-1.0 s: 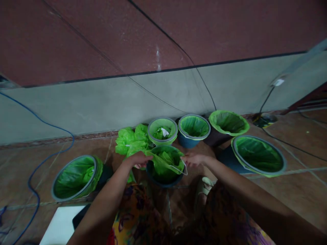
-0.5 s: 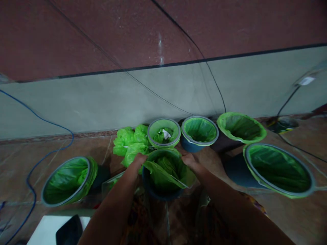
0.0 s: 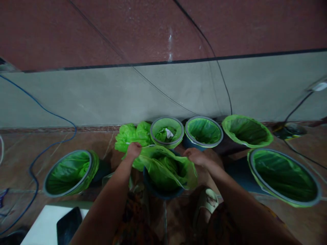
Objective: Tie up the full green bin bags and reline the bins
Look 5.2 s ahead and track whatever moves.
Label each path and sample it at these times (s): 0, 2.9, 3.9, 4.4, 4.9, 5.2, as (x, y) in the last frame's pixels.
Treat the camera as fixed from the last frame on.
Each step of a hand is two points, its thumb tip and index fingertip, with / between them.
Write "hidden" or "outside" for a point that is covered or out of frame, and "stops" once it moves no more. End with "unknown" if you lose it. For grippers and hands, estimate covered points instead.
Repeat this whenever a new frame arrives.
full green drawstring bin bag: (165, 169) (166, 172) (168, 173) (168, 171) (169, 172) (166, 176)
left hand: (138, 150)/(141, 149) (148, 158)/(146, 161) (154, 154)/(154, 156) (162, 163)/(167, 158) (157, 163)/(160, 160) (158, 163)/(162, 164)
right hand: (185, 160)/(183, 157) (183, 167)/(185, 167) unknown

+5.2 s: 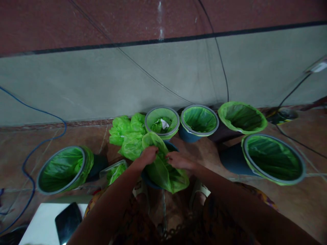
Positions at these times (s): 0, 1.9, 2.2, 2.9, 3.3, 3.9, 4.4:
full green drawstring bin bag: (162, 167) (161, 168) (161, 168) (162, 166) (160, 160) (159, 164) (162, 164)
right hand: (168, 162)/(165, 161) (165, 172)/(163, 172) (165, 173)/(161, 168) (167, 167)/(164, 166) (166, 145)/(163, 140) (160, 137)/(163, 143) (169, 135)/(166, 129)

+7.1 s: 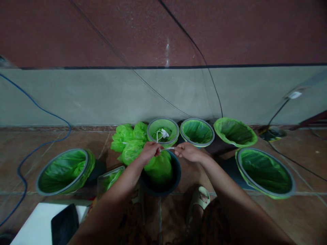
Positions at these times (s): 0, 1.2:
left hand: (159, 145)/(160, 151) (166, 151)/(165, 150)

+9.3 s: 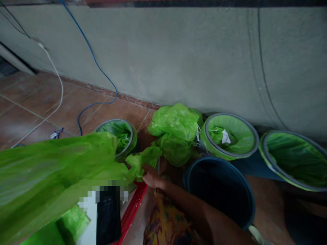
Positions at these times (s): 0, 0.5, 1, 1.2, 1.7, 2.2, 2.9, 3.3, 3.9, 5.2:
empty green bin bag: hidden hidden hidden (206, 198) hidden (322, 208) hidden hidden hidden outside

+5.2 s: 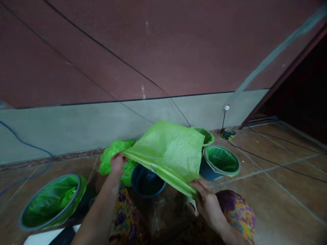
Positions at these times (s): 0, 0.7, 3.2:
empty green bin bag: (169, 153) (174, 172) (144, 150)
left hand: (125, 152)/(124, 153) (166, 169)/(167, 165) (101, 164)/(102, 150)
right hand: (199, 198)/(187, 187) (162, 215)/(153, 208) (190, 151)/(184, 135)

